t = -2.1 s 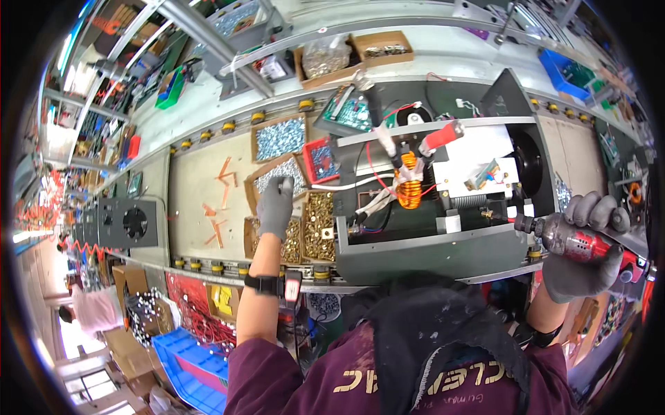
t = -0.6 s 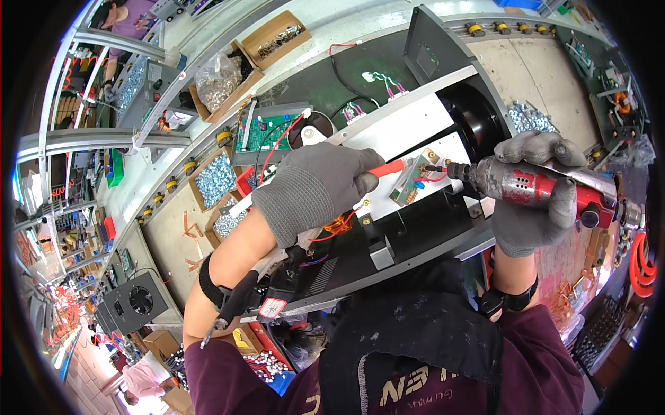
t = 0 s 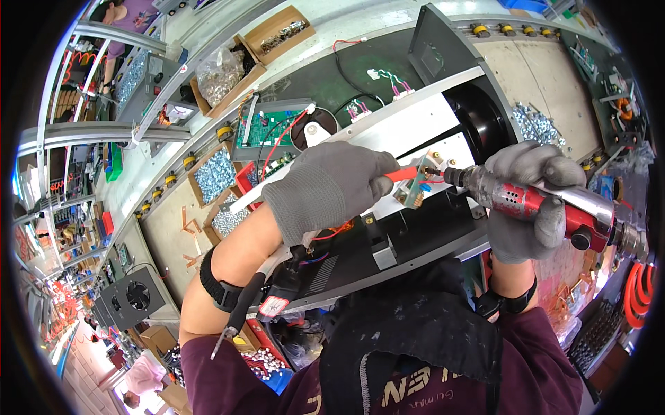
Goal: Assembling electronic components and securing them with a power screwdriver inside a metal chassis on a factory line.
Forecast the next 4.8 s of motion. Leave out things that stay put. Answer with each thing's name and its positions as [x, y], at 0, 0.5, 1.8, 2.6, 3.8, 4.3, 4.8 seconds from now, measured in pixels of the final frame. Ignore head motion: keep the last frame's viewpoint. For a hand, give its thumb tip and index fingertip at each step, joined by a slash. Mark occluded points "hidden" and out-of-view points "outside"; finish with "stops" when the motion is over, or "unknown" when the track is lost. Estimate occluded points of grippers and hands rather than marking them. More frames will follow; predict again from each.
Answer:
red power screwdriver: [530, 203] [531, 195] outside [593, 317] [541, 206] [496, 230] [478, 221]
white cable with black sleeve: [245, 301] [245, 301] [245, 301] [264, 290] [397, 183] [391, 189] [387, 190]
left hand: [381, 184]/[382, 163] [396, 180]/[397, 162] [316, 212]/[346, 195] [270, 271]/[257, 250] [376, 178]/[386, 169] stops
right hand: [557, 223]/[557, 166] [544, 201]/[545, 145] unknown

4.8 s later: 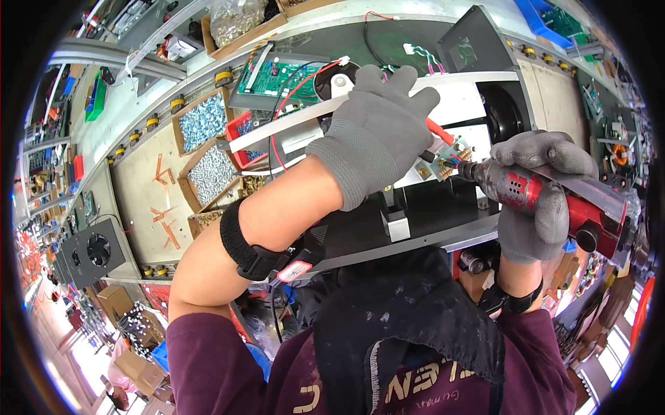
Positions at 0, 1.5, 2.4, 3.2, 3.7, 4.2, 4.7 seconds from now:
red power screwdriver: [535, 195] [547, 186] [539, 177] [555, 167] [556, 146] [560, 143] [561, 140]
white cable with black sleeve: [426, 156] [438, 139] stops
left hand: [401, 143]/[413, 140] [397, 112]/[432, 71] [423, 139]/[453, 112] [419, 138]/[452, 112] [418, 139]/[454, 111] [418, 140]/[458, 108] [422, 145]/[460, 111]
right hand: [548, 196]/[555, 143] [538, 173]/[542, 126] [522, 165]/[518, 130] [553, 152]/[567, 112] [551, 125]/[551, 101] [543, 116]/[541, 96] [552, 123]/[552, 95]

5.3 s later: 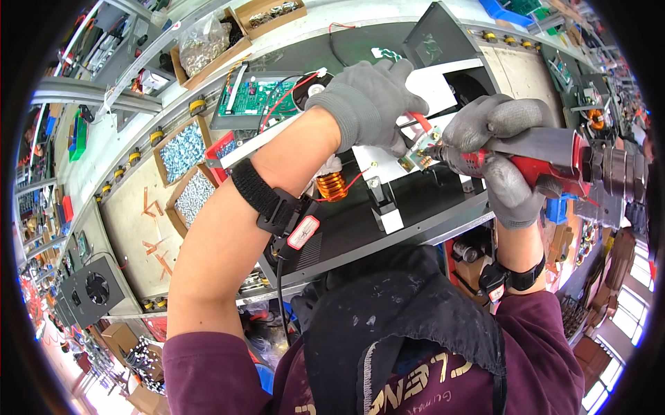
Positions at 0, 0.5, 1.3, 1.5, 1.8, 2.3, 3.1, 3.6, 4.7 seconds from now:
red power screwdriver: [519, 164] [503, 124] [550, 207] [527, 212] [501, 258] outside outside [153, 372] [620, 174]
left hand: [396, 141]/[419, 106] [399, 142]/[418, 108] [243, 153]/[236, 155] [258, 154]/[254, 151] [217, 162]/[228, 155] [228, 257]/[237, 239] [239, 344]/[263, 338] [192, 320]/[204, 314] [459, 114]/[445, 105]
right hand: [489, 150]/[496, 108] [494, 107]/[492, 71] [597, 225]/[593, 172] [587, 233]/[593, 178] [536, 297]/[563, 193] outside outside [140, 385]/[116, 364] [637, 175]/[640, 136]

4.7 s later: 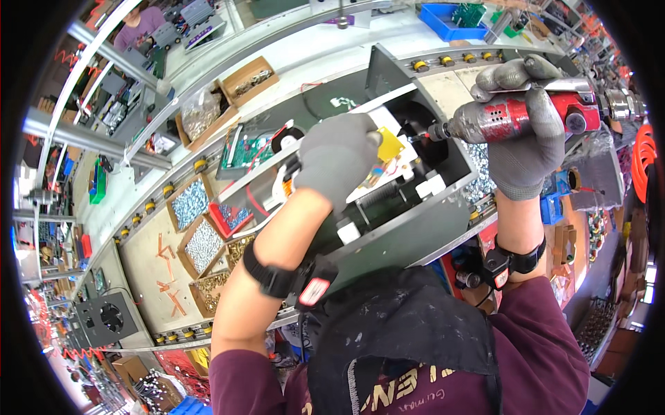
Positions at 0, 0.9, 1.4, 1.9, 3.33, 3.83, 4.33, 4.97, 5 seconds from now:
red power screwdriver: [519, 116] [440, 60] [430, 63] [422, 59] [452, 82] [456, 94] [462, 82] [473, 94] [471, 95]
small yellow plate: [388, 144] [395, 133] [394, 134] [395, 134] [387, 123] [387, 123] [387, 123] [393, 129] [393, 129]
left hand: [370, 139]/[362, 136] [388, 150]/[372, 127] [387, 149]/[370, 131] [386, 149]/[370, 138] [365, 121]/[382, 132] [371, 112]/[381, 135] [386, 119]/[386, 137] [381, 147]/[399, 129] [382, 147]/[399, 129]
right hand: [543, 102]/[527, 60] [417, 64]/[411, 44] [401, 71]/[401, 46] [396, 66]/[392, 43] [479, 77]/[460, 37] [471, 86]/[459, 48] [503, 78]/[476, 35] [470, 88]/[466, 60] [467, 88]/[464, 62]

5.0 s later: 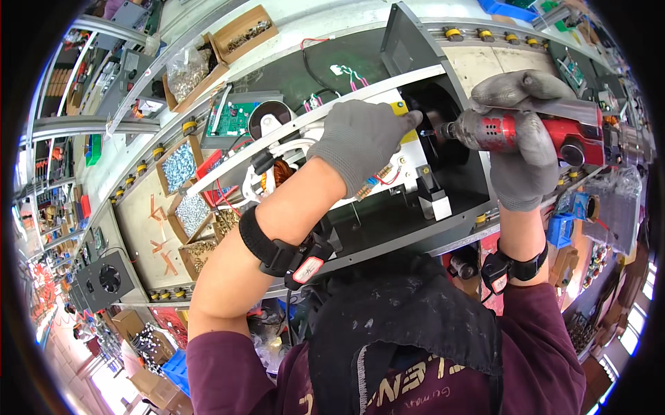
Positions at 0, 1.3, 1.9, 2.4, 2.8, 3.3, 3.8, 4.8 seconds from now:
red power screwdriver: [527, 133] [497, 162] [490, 159] [493, 136] [478, 116] [503, 237] [467, 246] [464, 133]
small yellow plate: [404, 120] [396, 131] stops
left hand: [386, 140]/[413, 118] [398, 258]/[376, 253] [396, 262]/[377, 255] [398, 264]/[375, 262] [394, 257]/[374, 253] [365, 164]/[383, 161] [366, 159]/[377, 155] [347, 164]/[362, 167]
right hand: [526, 122]/[532, 75] [465, 143]/[472, 109] [481, 159]/[497, 102] [456, 125]/[469, 85] [438, 106]/[446, 71] [552, 267]/[577, 184] [498, 270]/[522, 172] [414, 122]/[423, 91]

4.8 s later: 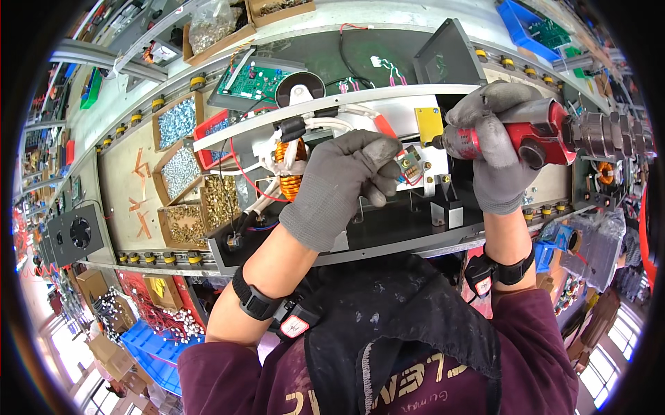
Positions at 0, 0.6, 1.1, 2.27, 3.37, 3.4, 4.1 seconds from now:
red power screwdriver: [514, 138] [559, 190] [537, 157] [564, 142] [499, 73] [500, 74] [523, 90]
left hand: [386, 144]/[395, 151] [393, 118]/[403, 152] [401, 113]/[408, 161] [401, 87]/[416, 139] [323, 63]/[308, 63] [320, 67]/[305, 69] [321, 73]/[305, 80]
right hand: [473, 118]/[487, 94] [585, 226]/[599, 139] [579, 195]/[580, 98] [609, 181]/[605, 83] [453, 61]/[462, 36] [455, 61]/[461, 36] [508, 75]/[509, 44]

